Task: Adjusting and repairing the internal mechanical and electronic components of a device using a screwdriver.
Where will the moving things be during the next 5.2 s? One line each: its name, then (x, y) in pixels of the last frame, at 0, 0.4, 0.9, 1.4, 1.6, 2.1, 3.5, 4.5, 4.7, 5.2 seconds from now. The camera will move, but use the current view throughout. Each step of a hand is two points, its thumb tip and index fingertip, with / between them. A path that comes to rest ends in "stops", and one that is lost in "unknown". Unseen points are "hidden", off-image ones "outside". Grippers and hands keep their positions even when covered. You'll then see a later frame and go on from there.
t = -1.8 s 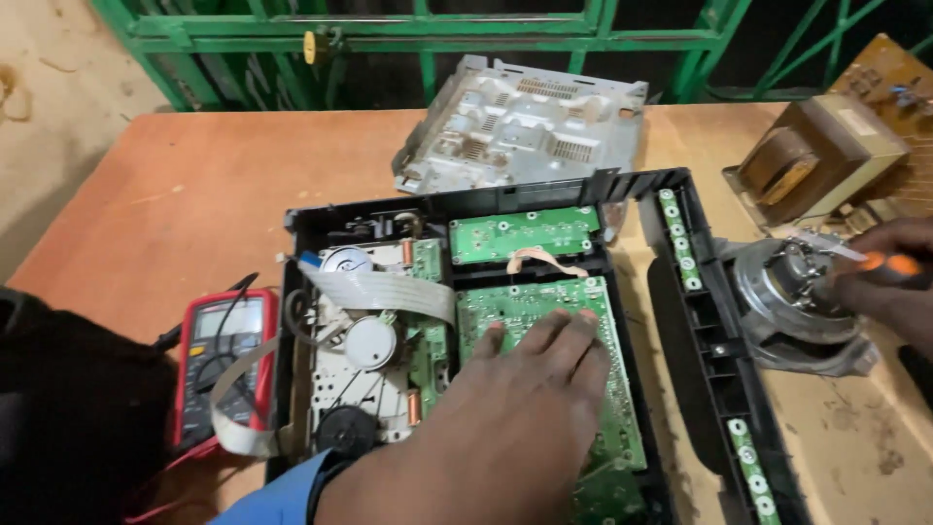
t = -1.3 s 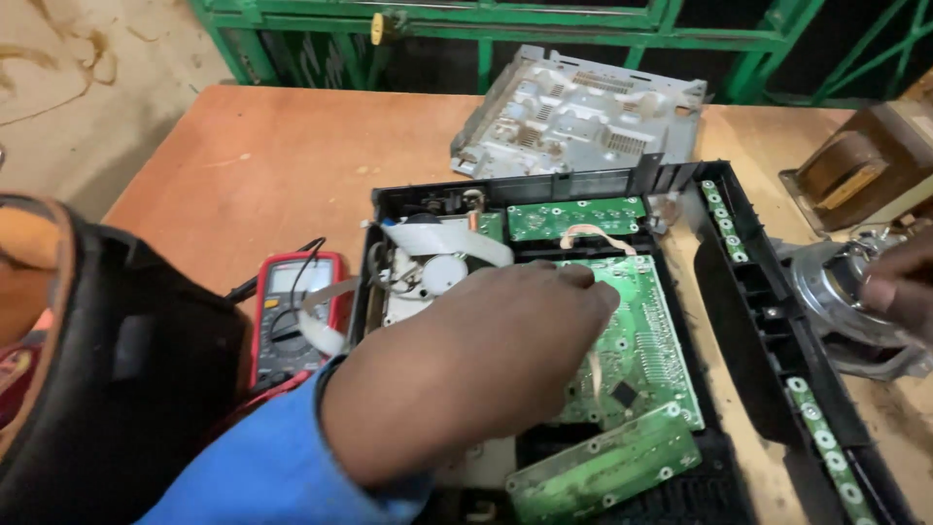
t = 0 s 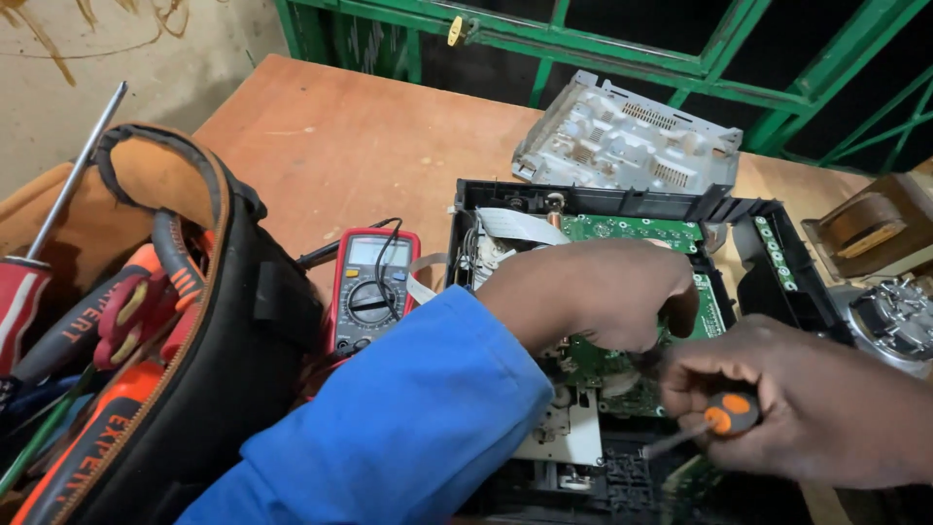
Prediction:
orange and black screwdriver: (720, 419) (756, 387) (663, 374) (654, 375) (652, 381) (638, 419) (631, 423) (738, 369) (721, 374) (702, 369)
narrow green circuit board: (692, 475) (732, 418) (714, 467) (711, 471) (708, 472) (702, 480) (698, 491) (712, 477) stops
left hand: (638, 333)/(679, 331) (653, 388)/(673, 328) (631, 317)/(652, 314) (640, 322)/(674, 303) (636, 316)/(657, 299) (632, 313)/(665, 305) (637, 318)/(673, 302) (610, 379)/(672, 312) (615, 381)/(680, 314) (616, 389)/(681, 310)
right hand: (707, 444)/(708, 437) (752, 412)/(751, 399) (617, 411)/(620, 428) (613, 413)/(607, 423) (611, 414)/(615, 435) (612, 431)/(602, 416) (622, 423)/(621, 411) (766, 387)/(784, 324) (734, 384)/(762, 341) (712, 379)/(736, 336)

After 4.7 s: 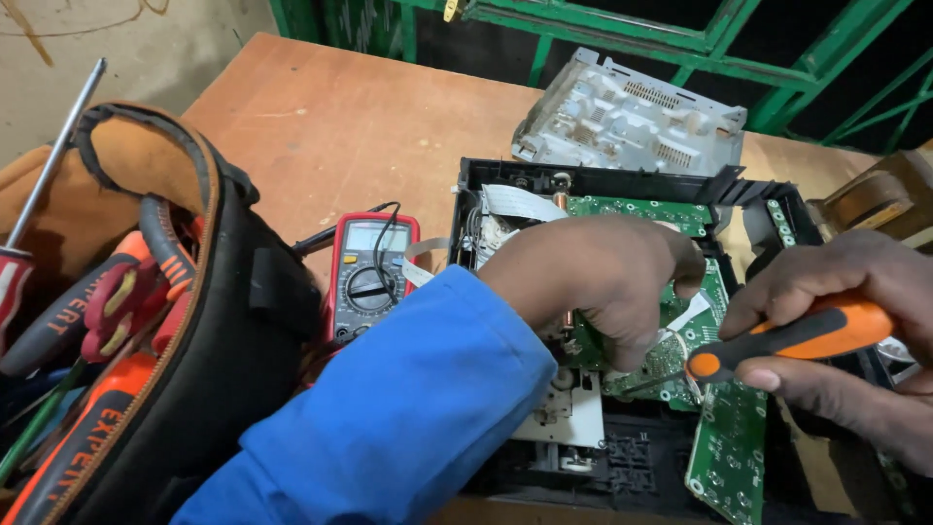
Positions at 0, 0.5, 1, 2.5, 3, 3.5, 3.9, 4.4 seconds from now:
orange and black screwdriver: (726, 357) (706, 352) (698, 347) (718, 348) (691, 369) (660, 378) (660, 375) (660, 366)
left hand: (616, 365)/(682, 296) (617, 373)/(683, 292) (617, 375)/(686, 280) (641, 352)/(676, 324) (666, 341)/(683, 318) (637, 324)/(654, 322) (652, 337)/(666, 313) (644, 329)/(656, 321)
right hand: (739, 367)/(768, 323) (716, 362)/(742, 318) (707, 358)/(729, 312) (680, 379)/(682, 333) (682, 367)/(696, 319) (657, 404)/(667, 349) (647, 398)/(680, 377) (646, 397)/(694, 396)

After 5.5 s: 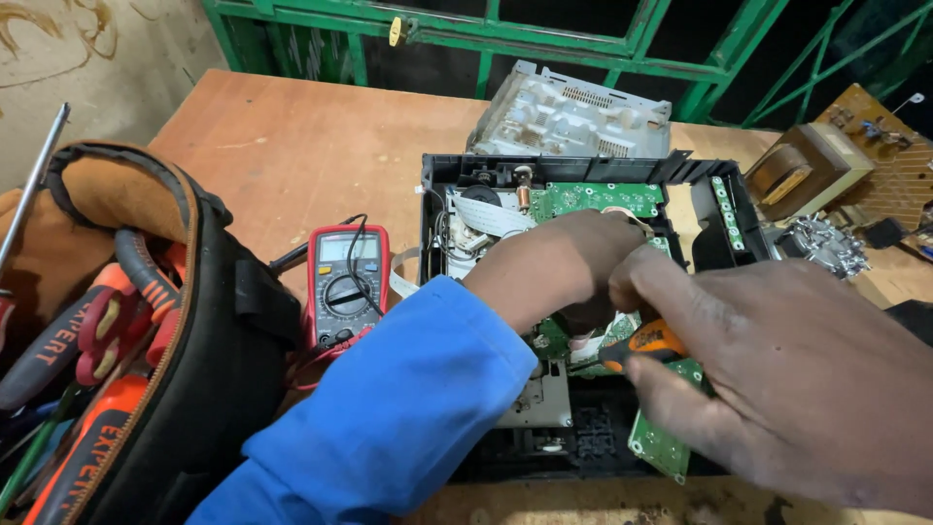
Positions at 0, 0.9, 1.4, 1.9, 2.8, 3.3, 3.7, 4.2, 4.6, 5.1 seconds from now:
orange and black screwdriver: (634, 347) (626, 345) (765, 271) (757, 257) (704, 336) (702, 342) (700, 359) (699, 356) stops
narrow green circuit board: (665, 437) (665, 437) (665, 437) (696, 341) (646, 385) (651, 420) stops
left hand: (608, 304)/(619, 285) (580, 325)/(617, 295) (623, 301)/(655, 243) (740, 411)/(694, 308) (637, 421)/(645, 362) (611, 393)/(629, 389) (592, 393)/(593, 405) (594, 407)/(592, 401) (586, 385)/(606, 395) (572, 395)/(602, 409)
right hand: (616, 373)/(639, 328) (623, 329)/(644, 309) (727, 307)/(748, 294) (727, 273)/(719, 298) (724, 365)/(667, 343) (697, 376)/(705, 396) (692, 396)/(726, 397) (700, 404)/(715, 397) (700, 396)/(712, 399) (698, 393)/(714, 403)

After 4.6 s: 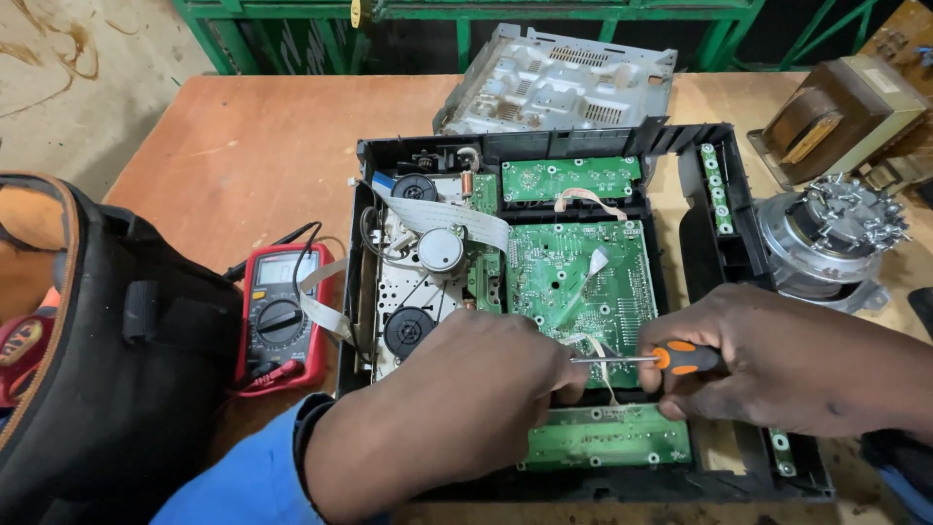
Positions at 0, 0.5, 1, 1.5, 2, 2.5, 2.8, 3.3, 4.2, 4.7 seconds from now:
orange and black screwdriver: (665, 357) (661, 357) (660, 368) (663, 375) (662, 375) (665, 375) (661, 366) (762, 280) (929, 154) (844, 178)
narrow green circuit board: (604, 436) (602, 438) (600, 446) (603, 448) (602, 449) (601, 445) (598, 439) (614, 432) (620, 370) (626, 367)
left hand: (514, 401)/(537, 412) (502, 411)/(535, 426) (497, 414)/(520, 431) (507, 424)/(522, 421) (497, 404)/(514, 420) (503, 411)/(518, 425) (494, 406)/(532, 426) (573, 457)/(580, 435) (643, 387)/(628, 361) (665, 370)/(636, 373)
right hand: (659, 409)/(672, 413) (656, 406)/(675, 417) (662, 430)/(661, 414) (664, 448)/(635, 361) (643, 444)/(642, 405) (658, 445)/(646, 378) (657, 438)/(628, 359) (735, 309)/(726, 308) (888, 178)/(892, 174) (833, 197)/(825, 195)

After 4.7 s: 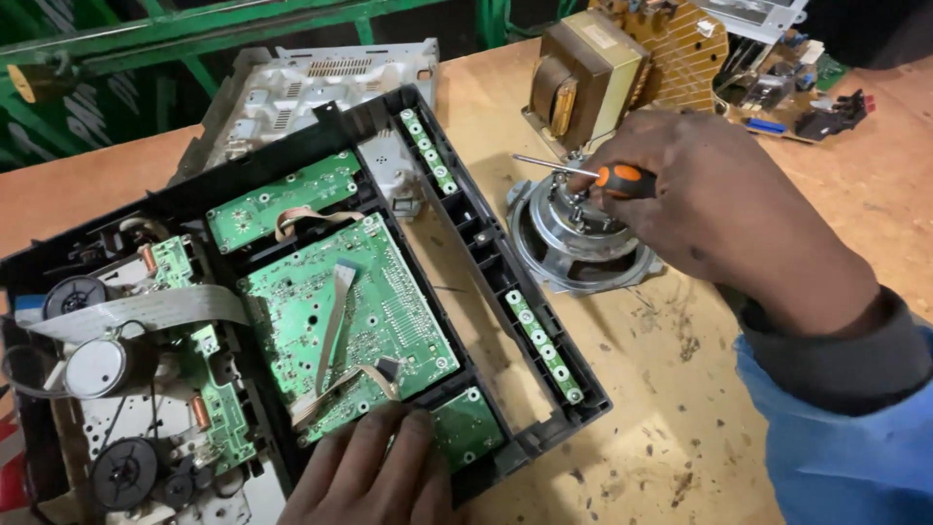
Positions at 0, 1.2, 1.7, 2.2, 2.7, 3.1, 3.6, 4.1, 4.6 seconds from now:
orange and black screwdriver: (608, 176) (618, 187) (622, 175) (576, 300) (530, 373) (525, 378) (522, 362) (518, 356) (513, 352)
narrow green circuit board: (455, 432) (457, 435) (434, 446) (406, 467) (401, 472) (408, 470) (389, 475) stops
left hand: (451, 455)/(433, 458) (461, 448)/(452, 442) (463, 457)/(443, 437) (470, 487)/(442, 438) (459, 505)/(443, 440) (460, 486)/(447, 433) (449, 516)/(432, 435) (456, 517)/(436, 437) (452, 507)/(433, 435)
right hand: (604, 199)/(596, 198) (584, 213)/(595, 195) (589, 193)/(606, 175) (544, 331)/(533, 345) (558, 370)/(509, 367) (529, 376)/(528, 380) (555, 385)/(538, 366) (537, 387)/(538, 370) (512, 375)/(544, 378)

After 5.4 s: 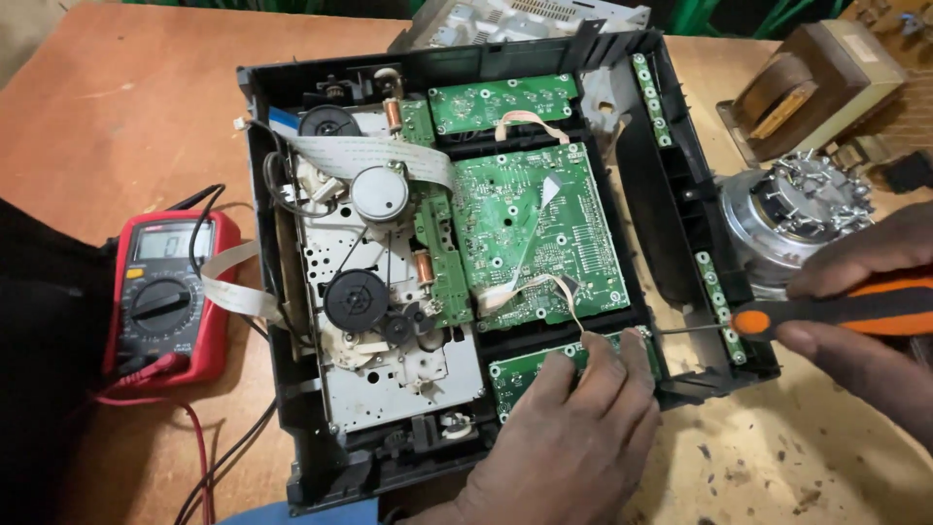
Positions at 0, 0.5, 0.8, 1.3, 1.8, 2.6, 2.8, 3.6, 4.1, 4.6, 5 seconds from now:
orange and black screwdriver: (773, 319) (758, 319) (768, 315) (764, 309) (758, 286) (750, 280) (751, 286) (752, 288) (752, 285) (743, 320) (752, 334)
left hand: (648, 431)/(645, 369) (637, 436)/(643, 373) (634, 435)/(644, 373) (637, 432)/(642, 375) (627, 428)/(639, 368) (623, 432)/(638, 370) (623, 435)/(638, 373) (626, 437)/(638, 374) (626, 435)/(637, 376) (625, 430)/(640, 371) (634, 439)/(638, 374)
right hand: (763, 311)/(793, 321) (741, 318)/(776, 337) (768, 312)/(798, 308) (758, 302)/(788, 304) (747, 260)/(814, 218) (731, 263)/(796, 210) (731, 267)/(791, 215) (737, 269)/(778, 240) (744, 265)/(792, 220) (738, 337)/(775, 238) (757, 322)/(788, 296)

